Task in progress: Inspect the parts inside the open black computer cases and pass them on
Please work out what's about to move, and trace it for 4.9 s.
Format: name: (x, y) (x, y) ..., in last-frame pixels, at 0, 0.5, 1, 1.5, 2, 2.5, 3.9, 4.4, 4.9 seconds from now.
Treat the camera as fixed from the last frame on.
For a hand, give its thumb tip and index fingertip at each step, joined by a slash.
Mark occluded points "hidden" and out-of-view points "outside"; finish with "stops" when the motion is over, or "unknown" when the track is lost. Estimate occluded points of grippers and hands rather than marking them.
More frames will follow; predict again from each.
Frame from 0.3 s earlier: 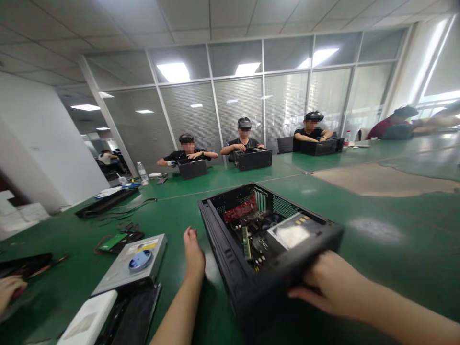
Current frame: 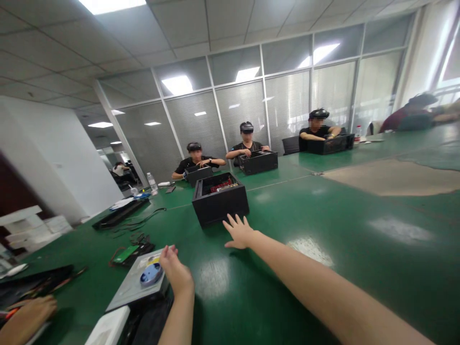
left hand: (170, 251)/(169, 246) (220, 246)/(217, 235) (232, 252)/(228, 241) (239, 259)/(236, 251) (231, 267)/(231, 260) (232, 265)/(232, 259) (237, 261)/(233, 257) stops
right hand: (225, 244)/(226, 221) (281, 258)/(274, 235) (316, 225)/(316, 216) (313, 225)/(310, 218) (308, 232)/(305, 223) (311, 230)/(308, 223) (306, 249)/(301, 244) stops

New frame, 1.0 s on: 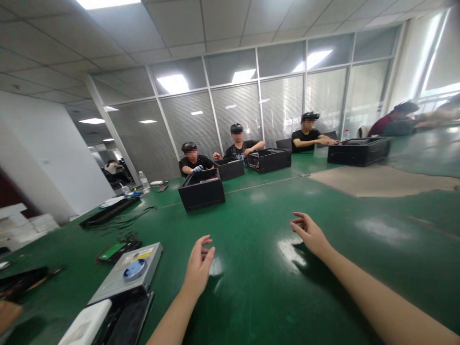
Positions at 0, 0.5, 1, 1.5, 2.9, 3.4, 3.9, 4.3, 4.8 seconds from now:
left hand: (212, 249)/(210, 238) (219, 256)/(218, 248) (213, 263)/(214, 257) (214, 262)/(215, 256) (219, 258)/(216, 255) (217, 258)/(215, 256) (218, 258)/(215, 255) (219, 258)/(216, 255) (220, 258)/(214, 250)
right hand: (293, 224)/(294, 216) (290, 224)/(289, 217) (284, 230)/(283, 222) (288, 228)/(287, 222) (282, 246)/(278, 242) stops

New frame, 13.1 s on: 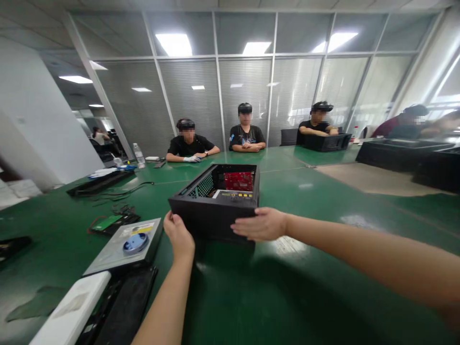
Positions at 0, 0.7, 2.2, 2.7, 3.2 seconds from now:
black computer case with red card and silver drive: (218, 201) (219, 157) stops
left hand: (178, 216)/(174, 209) (204, 216)/(201, 208) (227, 226)/(225, 226) (232, 229)/(230, 229) (228, 227)/(226, 228)
right hand: (248, 233)/(230, 229) (231, 217)/(229, 205) unknown

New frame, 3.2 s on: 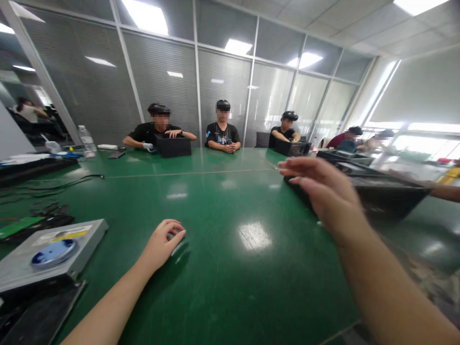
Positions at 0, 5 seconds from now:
black computer case with metal drive bays: (374, 192) (209, 214)
left hand: (186, 231)/(185, 232) outside/(25, 163)
right hand: (289, 183)/(283, 171) (259, 211)/(253, 205)

